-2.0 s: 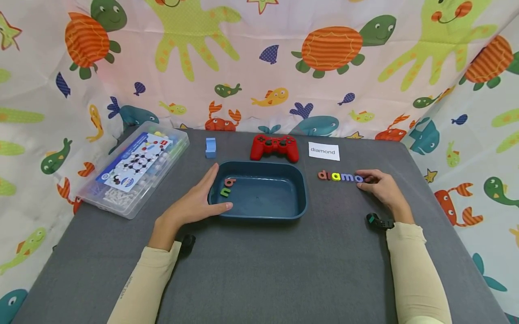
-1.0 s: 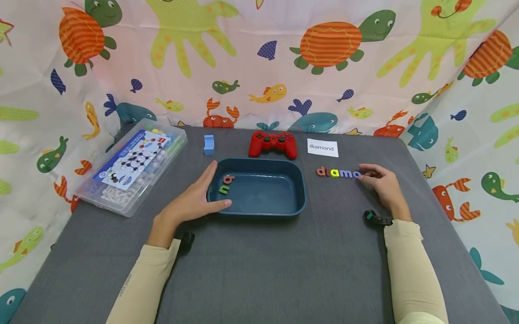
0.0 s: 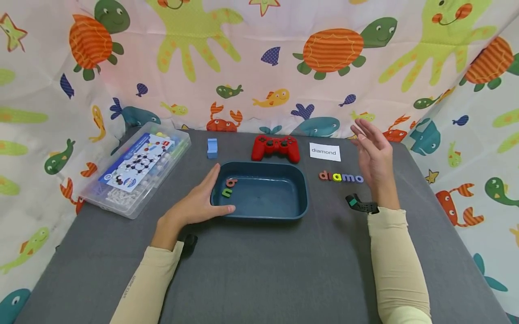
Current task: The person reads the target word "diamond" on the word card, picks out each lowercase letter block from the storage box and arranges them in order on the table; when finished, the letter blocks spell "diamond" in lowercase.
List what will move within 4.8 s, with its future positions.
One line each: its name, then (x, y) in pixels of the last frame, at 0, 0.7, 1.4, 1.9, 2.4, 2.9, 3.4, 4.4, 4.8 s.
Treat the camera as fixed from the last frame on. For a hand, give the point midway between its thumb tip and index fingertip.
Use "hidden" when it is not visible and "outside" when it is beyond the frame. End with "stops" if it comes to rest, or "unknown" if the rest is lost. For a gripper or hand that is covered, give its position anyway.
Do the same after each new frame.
green letter n block: (227, 193) (227, 193) (227, 193) (227, 193) (227, 193) (227, 193) (231, 195) (236, 189) (234, 183)
right hand: (360, 127) (289, 119) (248, 147) (238, 161) (233, 177) (231, 190) (233, 194) (235, 189) (233, 184)

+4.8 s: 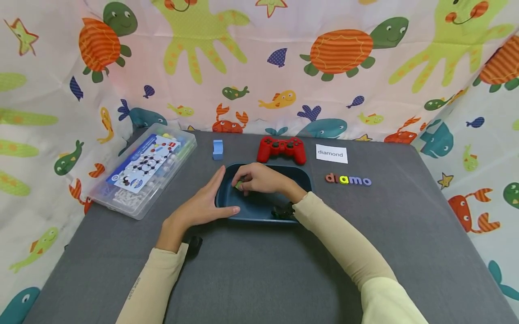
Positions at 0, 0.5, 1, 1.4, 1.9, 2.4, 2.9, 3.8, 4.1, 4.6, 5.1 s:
green letter n block: (239, 185) (247, 172) (264, 166) (277, 165) (295, 164) (311, 163) (327, 161) (355, 166) (362, 169) (375, 171) (382, 179)
right hand: (239, 186) (246, 175) (262, 168) (275, 168) (295, 165) (310, 164) (326, 162) (353, 167) (359, 169) (371, 172) (381, 179)

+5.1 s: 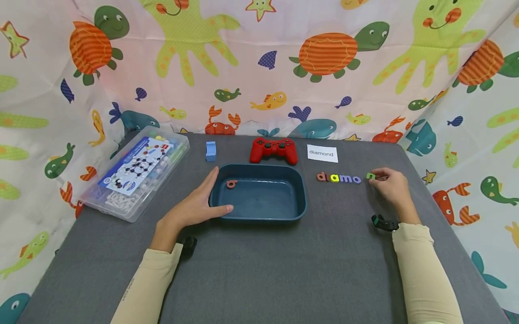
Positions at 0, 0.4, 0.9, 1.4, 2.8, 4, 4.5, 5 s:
right hand: (370, 177) (367, 181) (365, 181) (364, 181) (352, 132) (275, 126) (250, 145) (236, 169)

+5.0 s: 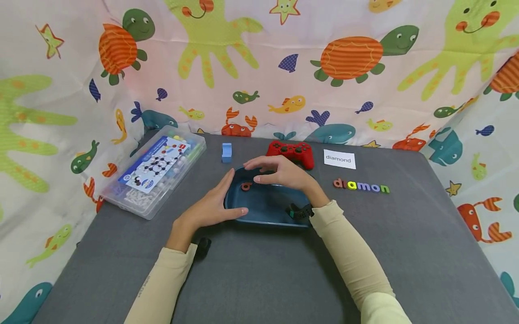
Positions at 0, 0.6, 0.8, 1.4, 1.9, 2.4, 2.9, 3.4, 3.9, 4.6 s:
reddish letter d block: (247, 186) (247, 186) (248, 189) (257, 192) (257, 189) (260, 180) (269, 175) (283, 176) (292, 171) (318, 169)
right hand: (253, 172) (249, 191) (251, 194) (253, 197) (253, 195) (258, 181) (272, 173) (282, 170) (290, 170) (316, 171)

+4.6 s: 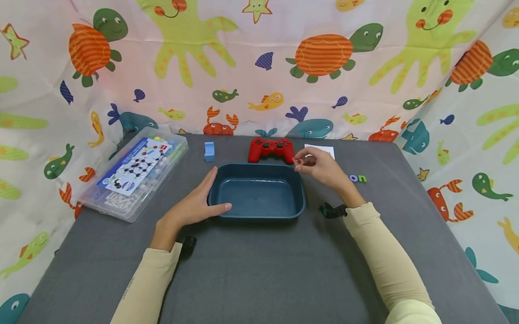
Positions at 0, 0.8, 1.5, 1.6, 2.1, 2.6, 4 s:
reddish letter d block: (298, 163) (305, 167) (305, 172) (306, 172) (316, 163) (325, 162) (358, 161)
right hand: (296, 164) (303, 169) (299, 174) (299, 174) (314, 163) (327, 160) (359, 159)

